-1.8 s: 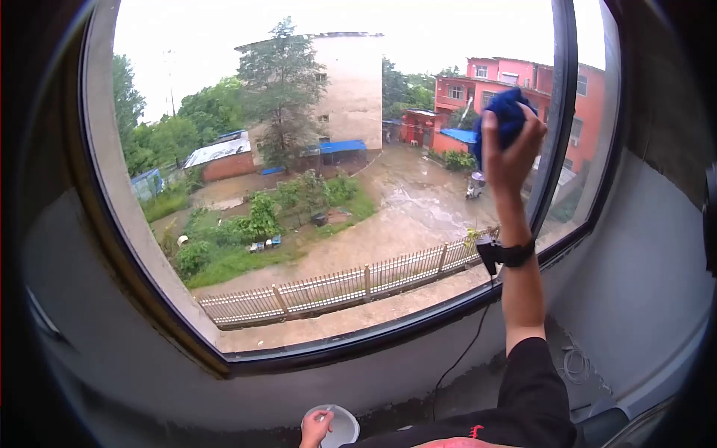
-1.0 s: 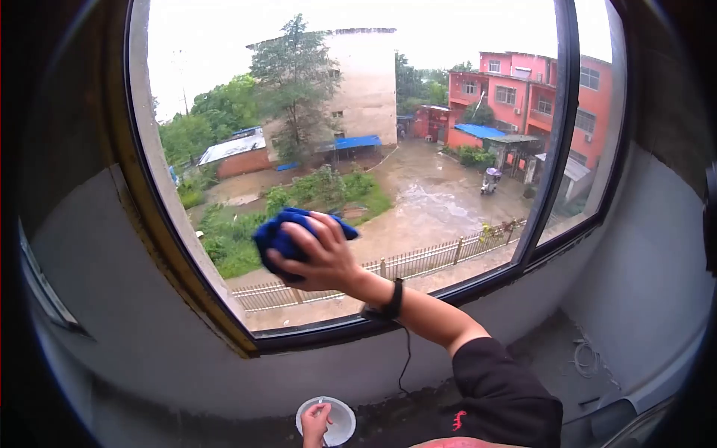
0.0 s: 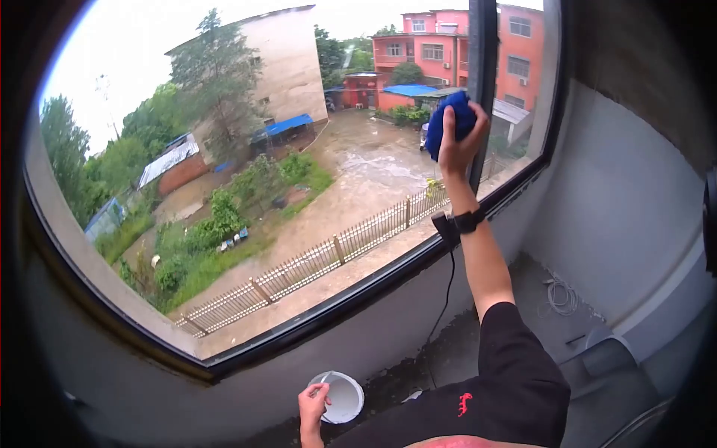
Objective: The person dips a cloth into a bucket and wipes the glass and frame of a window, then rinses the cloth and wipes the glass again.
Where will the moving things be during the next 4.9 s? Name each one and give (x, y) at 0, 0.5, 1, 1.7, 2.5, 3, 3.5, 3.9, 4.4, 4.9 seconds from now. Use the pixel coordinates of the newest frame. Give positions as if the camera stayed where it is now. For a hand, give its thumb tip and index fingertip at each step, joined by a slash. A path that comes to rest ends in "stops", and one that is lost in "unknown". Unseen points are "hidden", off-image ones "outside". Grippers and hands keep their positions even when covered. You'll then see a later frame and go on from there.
blue cloth: (450, 123) (149, 237) (163, 318) (454, 93) (140, 237) (165, 305) (422, 183) (464, 160) (302, 104) (141, 319)
white plastic bucket: (336, 398) (289, 416) (292, 424) (337, 378) (292, 412) (290, 433) (321, 416) (329, 402) (310, 413) (295, 431)
left hand: (328, 385)/(328, 386) (292, 402)/(293, 404) (286, 408)/(287, 410) (329, 365)/(328, 366) (289, 401)/(292, 403) (289, 418)/(292, 419) (310, 412)/(313, 414) (320, 391)/(322, 394) (303, 402)/(303, 402) (292, 419)/(292, 418)
right hand: (448, 112)/(468, 106) (137, 268)/(127, 250) (166, 346)/(158, 341) (460, 84)/(471, 77) (127, 270)/(121, 254) (169, 317)/(161, 320) (416, 180)/(435, 166) (463, 150)/(477, 141) (270, 106)/(308, 63) (147, 348)/(132, 341)

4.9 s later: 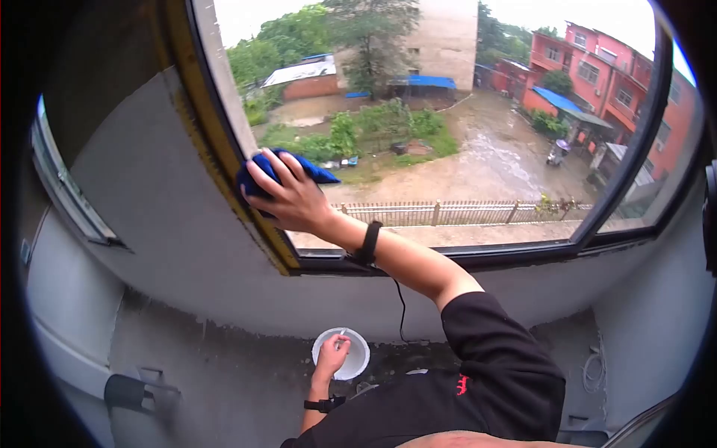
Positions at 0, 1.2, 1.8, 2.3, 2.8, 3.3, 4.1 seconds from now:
blue cloth: (278, 179) (547, 190) (311, 241) (540, 235) (583, 219) (568, 261) (634, 375)
white plastic bucket: (342, 354) (389, 351) (359, 351) (396, 345) (448, 337) (466, 334) (519, 336)
left hand: (347, 342)/(347, 341) (393, 343)/(391, 343) (358, 340)/(358, 341) (397, 336)/(393, 337) (446, 328)/(441, 329) (472, 328)/(468, 329) (527, 325)/(520, 326)
right hand: (265, 210)/(253, 196) (541, 190)/(563, 188) (306, 265)/(303, 260) (526, 248)/(542, 236) (574, 214)/(593, 216) (561, 263)/(573, 251) (647, 382)/(641, 367)

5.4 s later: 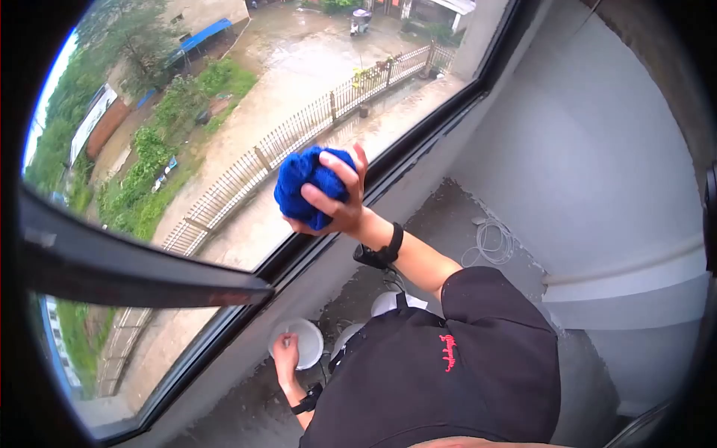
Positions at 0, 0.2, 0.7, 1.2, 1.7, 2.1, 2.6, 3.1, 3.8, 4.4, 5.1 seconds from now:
blue cloth: (314, 188) (403, 113) (480, 74) (480, 59) (259, 103) (199, 228) (459, 46) (497, 48) hidden hidden outside
white plastic bucket: (297, 344) (309, 343) (316, 338) (322, 345) (297, 369) (301, 371) (329, 331) (339, 314) (310, 359) (306, 349) (333, 306)
left hand: (293, 336)/(292, 337) (293, 336)/(295, 339) (295, 336)/(301, 340) (297, 343)/(302, 346) (282, 364)/(285, 366) (285, 363)/(280, 361) (308, 330)/(309, 334) (318, 312)/(321, 318) (293, 352)/(295, 354) (288, 340)/(291, 343) (310, 294)/(311, 299)
right hand: (293, 214)/(304, 191) (378, 135)/(409, 106) (480, 66)/(492, 69) (481, 48)/(495, 51) (226, 153)/(248, 95) (202, 285)/(183, 282) (438, 59)/(473, 38) (499, 40)/(513, 42) unknown

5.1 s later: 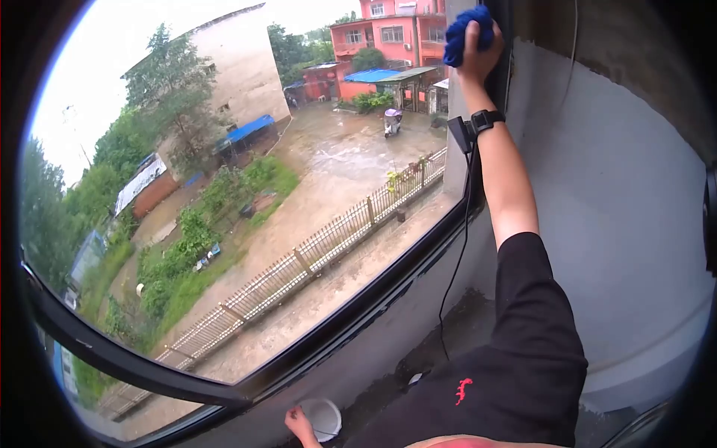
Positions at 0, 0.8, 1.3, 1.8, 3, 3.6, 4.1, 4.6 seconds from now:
blue cloth: (468, 35) (115, 77) hidden outside (114, 290) (142, 322) (414, 106) (468, 158)
white plastic bucket: (317, 420) (302, 441) (312, 441) (328, 417) (306, 446) outside (316, 429) (308, 428)
left hand: (296, 407)/(298, 411) (285, 430)/(284, 429) (297, 434)/(293, 431) (316, 407)/(312, 407) (304, 434)/(305, 435) (308, 438)/(309, 439) (294, 420)/(297, 424) (281, 414)/(288, 416)

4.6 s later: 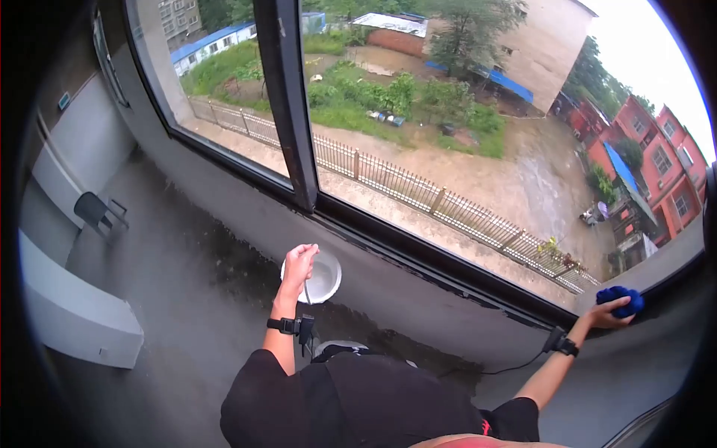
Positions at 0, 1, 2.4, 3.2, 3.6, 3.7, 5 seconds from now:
blue cloth: (621, 301) (313, 104) (571, 292) (367, 172) (527, 271) (563, 293) (374, 203)
white plastic bucket: (313, 276) (253, 269) (288, 280) (279, 268) (290, 275) (291, 275) (281, 277)
left hand: (315, 246)/(316, 253) (273, 255)/(263, 264) (281, 245)/(279, 253) (280, 239)/(279, 248) (288, 244)/(286, 253) (288, 243)/(286, 252) (282, 253)/(280, 264)
right hand: (629, 294)/(635, 307) (287, 122)/(299, 91) (579, 283)/(591, 300) (370, 158)/(360, 146) (523, 263)/(544, 266) (565, 285)/(584, 293) (365, 212)/(353, 203)

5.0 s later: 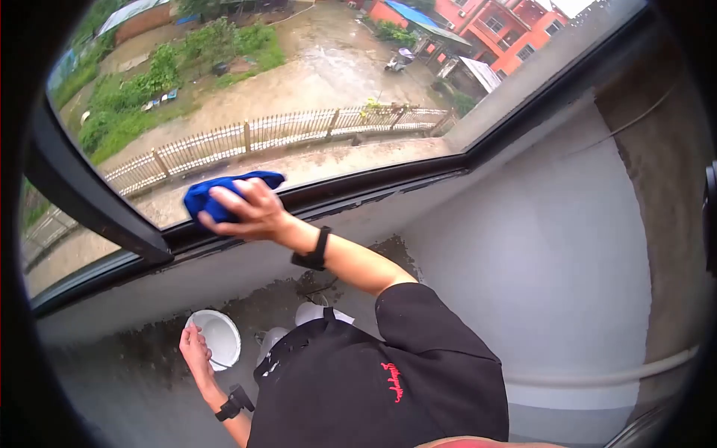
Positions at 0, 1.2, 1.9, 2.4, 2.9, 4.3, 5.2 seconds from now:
blue cloth: (226, 197) hidden (440, 160) (406, 158) (242, 201) hidden hidden
white plastic bucket: (212, 340) hidden (282, 295) (236, 356) (185, 425) hidden hidden

